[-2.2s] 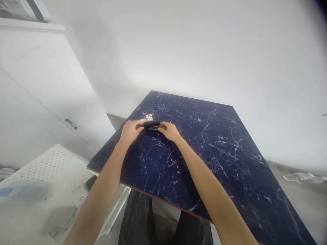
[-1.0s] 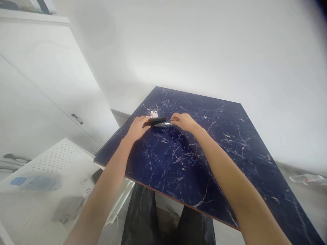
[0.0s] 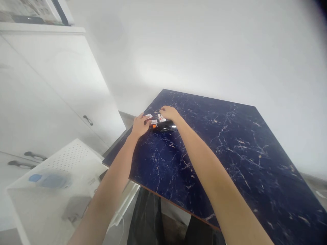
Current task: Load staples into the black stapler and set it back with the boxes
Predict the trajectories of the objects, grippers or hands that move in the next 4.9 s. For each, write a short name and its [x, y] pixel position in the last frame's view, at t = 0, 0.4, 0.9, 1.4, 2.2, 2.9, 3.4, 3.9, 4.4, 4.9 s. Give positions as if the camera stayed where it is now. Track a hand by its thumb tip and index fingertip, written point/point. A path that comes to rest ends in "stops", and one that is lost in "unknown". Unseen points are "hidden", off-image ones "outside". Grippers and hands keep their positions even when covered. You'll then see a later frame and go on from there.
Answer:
black stapler with orange tip: [163, 125] [167, 127] [166, 128] [167, 127] [168, 126] [177, 119] [173, 122] [196, 147] [211, 158] [211, 164]
small white printed staple box: [161, 118] [161, 117] [161, 117] [161, 117] [161, 117] [162, 114] [165, 119] [189, 145] [197, 149] [232, 163]
red and white staple box: [149, 116] [149, 119] [149, 122] [149, 122] [154, 122] hidden hidden hidden hidden [178, 149]
red and white staple box: [154, 122] [154, 122] [154, 123] [154, 123] [158, 125] hidden hidden hidden hidden [189, 139]
left hand: [149, 120]/[150, 117] [157, 125]/[158, 126] [161, 135]/[164, 127] [161, 134]/[165, 127] [162, 137]/[162, 129] [167, 125]/[168, 117] [166, 127]/[168, 123] [186, 153]/[188, 148] [187, 153]/[189, 142] [215, 177]/[213, 157]
right hand: [161, 111]/[160, 112] [186, 126]/[181, 121] [180, 125]/[175, 124] [177, 130]/[172, 126] [178, 122]/[172, 119] [177, 127]/[180, 116] [171, 129]/[174, 118] [195, 161]/[199, 144] [223, 173]/[221, 162] [216, 188]/[210, 176]

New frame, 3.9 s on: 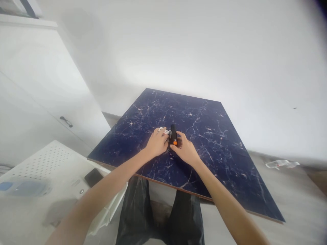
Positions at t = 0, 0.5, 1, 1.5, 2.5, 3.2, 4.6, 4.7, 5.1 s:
black stapler with orange tip: [173, 135] [185, 142] [184, 146] [167, 146] [174, 138] stops
left hand: [166, 141]/[168, 137] [167, 141]/[169, 132] [187, 155]/[185, 141] [160, 149]/[160, 143] [165, 139]/[166, 133] stops
right hand: [173, 146]/[175, 132] [194, 152]/[192, 144] [187, 162]/[183, 154] [177, 140]/[170, 137] [180, 143]/[182, 143] [194, 145]/[191, 139] [192, 144]/[187, 144] stops

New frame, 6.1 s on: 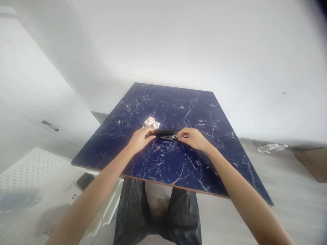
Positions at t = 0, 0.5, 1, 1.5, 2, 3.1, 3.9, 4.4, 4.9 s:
black stapler with orange tip: [164, 134] [164, 133] [164, 134] [164, 134] [165, 132] [175, 130] stops
red and white staple box: hidden hidden [143, 128] [143, 128] [143, 128] [151, 138] [166, 136] stops
left hand: [154, 137]/[155, 130] [154, 137]/[155, 130] [155, 137]/[156, 130] [155, 137]/[156, 129] [157, 138]/[158, 131] [153, 141]/[156, 133] [167, 143]/[171, 132] [167, 142]/[171, 132] [168, 144]/[173, 126]
right hand: [180, 138]/[177, 137] [181, 139]/[178, 136] [182, 138]/[178, 138] [175, 138]/[173, 135] [173, 138]/[176, 126] [173, 135]/[175, 120] stops

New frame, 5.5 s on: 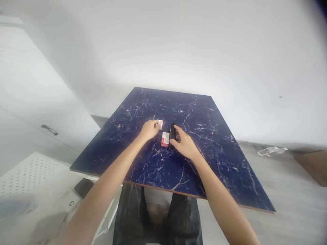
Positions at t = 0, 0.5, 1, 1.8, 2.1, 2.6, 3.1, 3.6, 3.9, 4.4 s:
black stapler with orange tip: [173, 133] [172, 134] [173, 134] [185, 131] [205, 133] [230, 131] [233, 134] stops
small white printed staple box: [159, 125] [167, 129] [166, 130] [177, 129] [198, 129] [220, 128] stops
red and white staple box: [165, 140] [165, 140] [165, 141] [177, 139] [199, 138] [223, 137] stops
left hand: [159, 125]/[160, 124] [166, 131]/[169, 128] [163, 147]/[169, 131] [175, 146]/[178, 134] [199, 146]/[198, 135] [224, 141]/[221, 132] [166, 132]/[165, 128] [164, 138]/[163, 131] [164, 138]/[165, 134] [164, 138]/[165, 133]
right hand: [173, 140]/[173, 125] [172, 140]/[173, 125] [172, 140]/[175, 124] [175, 143]/[175, 131] [198, 140]/[205, 125] [221, 137]/[233, 127] [178, 139]/[179, 128] [166, 142]/[165, 133] stops

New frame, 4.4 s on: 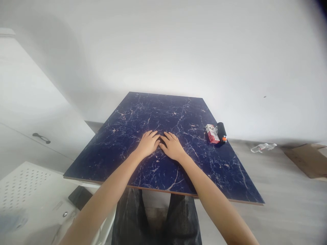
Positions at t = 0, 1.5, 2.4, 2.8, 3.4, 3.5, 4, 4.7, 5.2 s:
black stapler with orange tip: [222, 133] [222, 133] [198, 123] [162, 118] [131, 124] [129, 125] [124, 128] stops
small white printed staple box: [211, 129] [211, 129] [190, 125] [156, 121] [142, 122] [140, 122] [129, 122] stops
left hand: [158, 140]/[160, 135] [159, 140]/[160, 136] [158, 136]/[160, 128] [145, 130]/[147, 124] [134, 129]/[133, 124] [131, 130]/[131, 126] [117, 133]/[116, 129] stops
right hand: [161, 143]/[160, 136] [169, 135]/[168, 130] [190, 130]/[192, 124] [155, 125]/[158, 121] [135, 118]/[138, 115] [138, 121]/[138, 117] [133, 131]/[134, 131] [142, 128]/[139, 125] [139, 124]/[138, 123]

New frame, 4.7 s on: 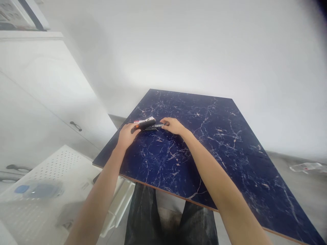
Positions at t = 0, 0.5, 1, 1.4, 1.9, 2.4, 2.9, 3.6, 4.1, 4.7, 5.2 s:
black stapler with orange tip: [146, 125] [146, 125] [147, 122] [149, 120] [152, 119] [149, 119] [149, 122] [149, 122] [162, 126] [189, 142] [189, 142]
small white printed staple box: [150, 119] [150, 119] [145, 117] [145, 118] [146, 118] [144, 117] [145, 116] [144, 116] [157, 121] [182, 136] [181, 137]
red and white staple box: [138, 122] [138, 122] [139, 122] [141, 123] [142, 125] [143, 127] [145, 129] [146, 130] [157, 134] [181, 154] [179, 149]
left hand: [139, 130]/[138, 125] [139, 130]/[138, 125] [147, 129]/[145, 122] [139, 127]/[141, 121] [144, 123]/[142, 117] [142, 121]/[143, 114] [143, 121]/[142, 116] [145, 122]/[148, 116] [157, 128]/[160, 120] [180, 145]/[184, 136] [179, 155]/[182, 140]
right hand: [163, 127]/[160, 123] [161, 122]/[160, 121] [157, 122]/[156, 119] [144, 125]/[151, 118] [150, 126]/[155, 118] [146, 125]/[151, 115] [155, 127]/[152, 121] [161, 127]/[157, 124] [169, 132]/[163, 129] [195, 155]/[190, 150] [192, 155]/[190, 151]

